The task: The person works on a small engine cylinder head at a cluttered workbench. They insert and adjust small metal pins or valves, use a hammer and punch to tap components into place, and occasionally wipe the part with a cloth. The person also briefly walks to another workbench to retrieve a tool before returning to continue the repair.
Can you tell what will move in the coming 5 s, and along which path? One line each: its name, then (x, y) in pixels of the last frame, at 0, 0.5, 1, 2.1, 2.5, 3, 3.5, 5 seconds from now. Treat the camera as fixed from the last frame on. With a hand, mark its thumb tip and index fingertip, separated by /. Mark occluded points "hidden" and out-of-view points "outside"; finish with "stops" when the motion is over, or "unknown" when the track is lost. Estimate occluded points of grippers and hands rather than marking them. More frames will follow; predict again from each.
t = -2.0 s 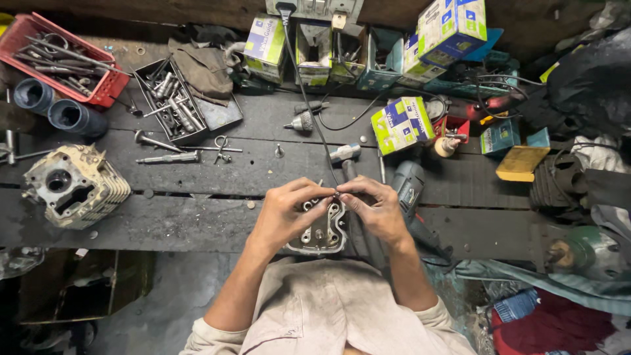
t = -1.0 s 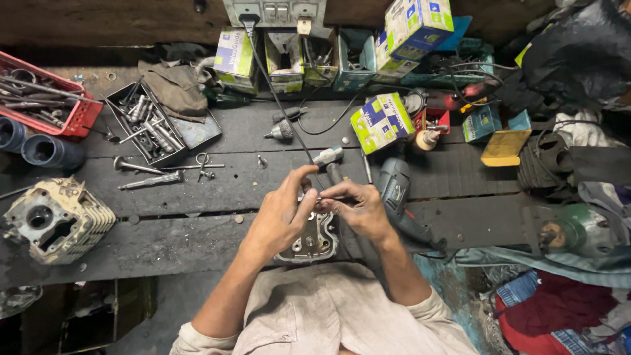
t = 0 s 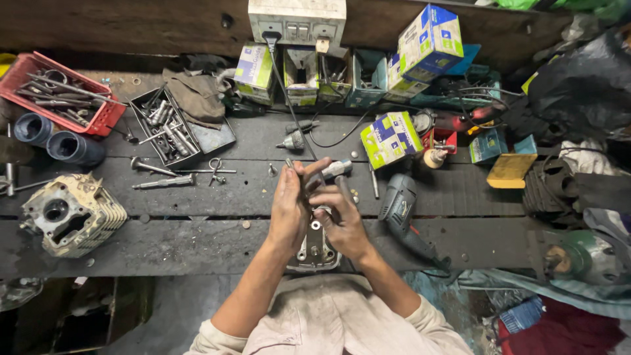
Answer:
thin steel engine valve: (341, 203) (339, 200) (336, 203) (306, 211) (302, 212) (298, 213) (303, 211) (295, 212)
small metal valve guide tube: (290, 164) (316, 188) (315, 194) (292, 202) (282, 195) (283, 204) (290, 206) (278, 203)
left hand: (287, 175)/(303, 179) (320, 196)/(322, 203) (315, 196)/(319, 204) (290, 204)/(292, 207) (283, 200)/(284, 204) (287, 209)/(296, 211) (290, 198)/(293, 196) (287, 198)/(280, 200)
right hand: (315, 213)/(315, 201) (331, 218)/(328, 220) (326, 224)/(323, 222) (309, 232)/(306, 228) (304, 234)/(302, 228) (306, 228)/(300, 226) (306, 224)/(303, 221) (312, 233)/(302, 226)

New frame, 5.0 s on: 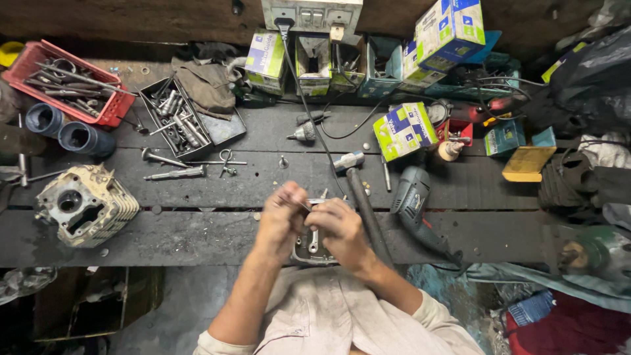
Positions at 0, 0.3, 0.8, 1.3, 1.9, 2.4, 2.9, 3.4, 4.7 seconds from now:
grey cloth rag: (206, 87) (206, 87) (206, 87) (206, 87) (206, 87) (206, 87) (199, 79) (213, 49) (233, 208)
small metal valve guide tube: (288, 197) (275, 183) (286, 192) (296, 200) hidden hidden hidden hidden hidden
left hand: (296, 193)/(290, 195) (279, 185)/(280, 182) (294, 195)/(290, 199) (305, 204)/(300, 203) (328, 207)/(336, 180) (312, 283)/(301, 281) (222, 96)/(203, 93) (196, 28)/(184, 34) (240, 202)/(232, 179)
right hand: (322, 228)/(313, 222) (319, 231)/(312, 223) (316, 233)/(313, 226) (314, 223)/(315, 225) (338, 196)/(351, 184) (344, 163)/(344, 161) (334, 192)/(328, 189) (346, 198)/(339, 195) (267, 216)/(247, 223)

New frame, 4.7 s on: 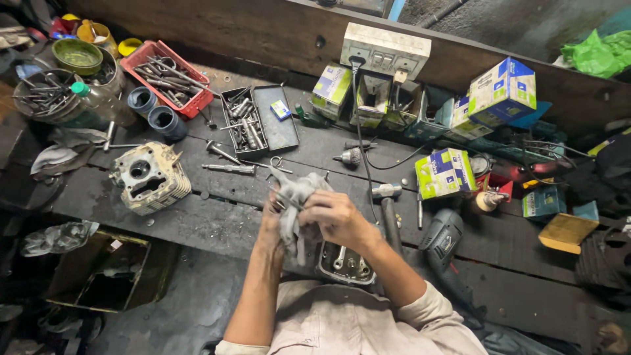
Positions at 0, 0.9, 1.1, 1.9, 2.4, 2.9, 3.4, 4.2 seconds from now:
grey cloth rag: (295, 205) (286, 182) (257, 166) (255, 192) stops
thin steel engine valve: hidden hidden (338, 201) (354, 212) (361, 218) (347, 218) (338, 219) hidden
left hand: (294, 206)/(292, 185) (273, 168)/(269, 161) (242, 160)/(238, 156) (332, 203)/(338, 199) (333, 211)/(344, 201) (334, 208)/(332, 198) (331, 209)/(331, 211) (335, 220)/(332, 219)
right hand: (320, 220)/(305, 220) (336, 225)/(345, 224) (359, 223)/(361, 229) (382, 224)/(373, 235) (382, 226)/(382, 239) (371, 250)/(359, 242) (355, 247)/(344, 238) (345, 239)/(348, 247)

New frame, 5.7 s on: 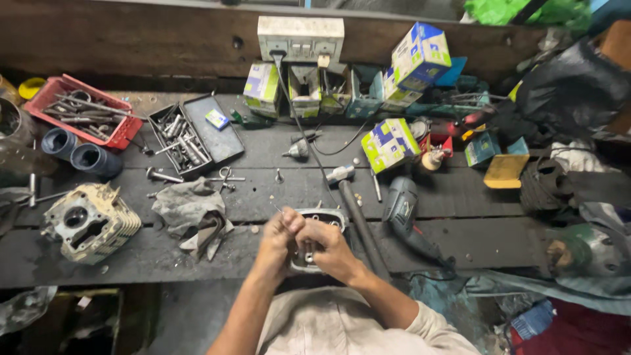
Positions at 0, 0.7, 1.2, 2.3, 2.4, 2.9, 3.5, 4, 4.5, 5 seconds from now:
thin steel engine valve: hidden (300, 226) hidden (321, 213) (323, 213) (336, 213) (330, 209) hidden hidden hidden
small metal valve guide tube: hidden (288, 217) (287, 221) (302, 202) (318, 202) (323, 201) (318, 199) (328, 199) (359, 203) (388, 206)
left hand: (287, 220)/(285, 223) (282, 213)/(284, 214) (275, 215)/(273, 210) (314, 200)/(314, 198) (319, 200)/(322, 201) (324, 198)/(329, 198) (318, 196)/(325, 196) (326, 201)/(332, 197) (363, 203)/(367, 198) (392, 211)/(394, 206)
right hand: (313, 251)/(301, 246) (311, 245)/(300, 241) (309, 244)/(298, 240) (336, 233)/(330, 229) (340, 229)/(335, 228) (346, 231)/(339, 228) (348, 234)/(332, 226) (348, 226)/(339, 219) (370, 219)/(368, 220) (400, 227)/(399, 226)

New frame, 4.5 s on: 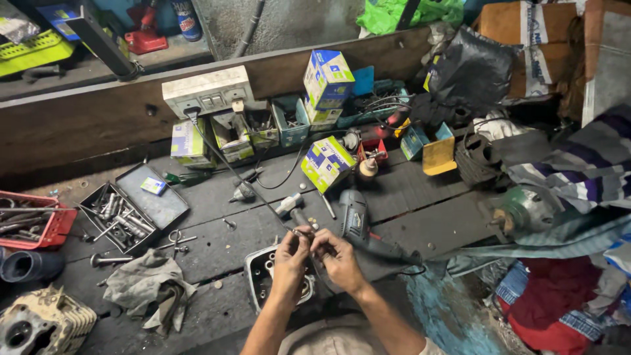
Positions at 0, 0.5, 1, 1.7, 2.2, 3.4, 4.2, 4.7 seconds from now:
thin steel engine valve: hidden hidden hidden hidden hidden (250, 263) (257, 263) (271, 250)
small metal valve guide tube: (301, 235) (332, 228) (339, 248) (338, 254) (318, 235) (229, 254) (247, 253) (260, 243)
left hand: (303, 235)/(308, 227) (335, 232)/(337, 226) (345, 251)/(340, 243) (344, 262)/(336, 250) (319, 239)/(323, 237) (239, 258)/(244, 256) (246, 255)/(253, 256) (258, 242)/(265, 241)
right hand: (315, 248)/(312, 250) (349, 245)/(346, 245) (362, 246)/(363, 240) (367, 254)/(368, 241) (337, 250)/(336, 253) (259, 278)/(258, 280) (264, 279)/(264, 275) (279, 263)/(277, 262)

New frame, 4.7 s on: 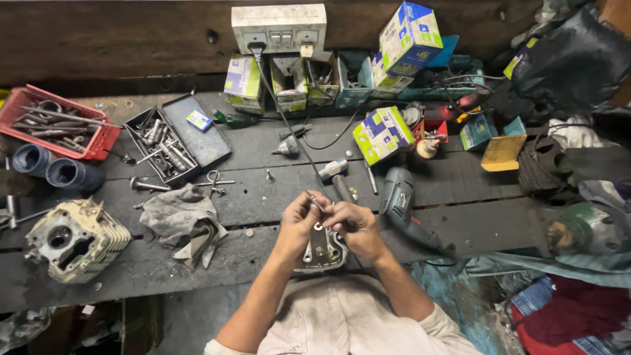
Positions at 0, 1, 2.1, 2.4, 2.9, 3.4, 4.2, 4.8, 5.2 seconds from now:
thin steel engine valve: (323, 210) hidden (328, 203) (329, 208) (309, 212) stops
small metal valve guide tube: (314, 200) hidden (298, 203) (294, 211) (298, 202) stops
left hand: (312, 199)/(317, 199) (363, 267)/(355, 252) (308, 207)/(305, 197) (316, 215)/(315, 204) (301, 206)/(304, 201) (297, 200)/(291, 197) (293, 194)/(302, 192) (287, 196)/(297, 197) (293, 200)/(300, 200)
right hand: (330, 225)/(327, 223) (313, 178)/(317, 172) (348, 200)/(348, 211) (349, 207)/(344, 215) (326, 228)/(315, 227) (315, 224)/(310, 225) (319, 218)/(316, 213) (317, 224)/(312, 227) (315, 222)/(312, 223)

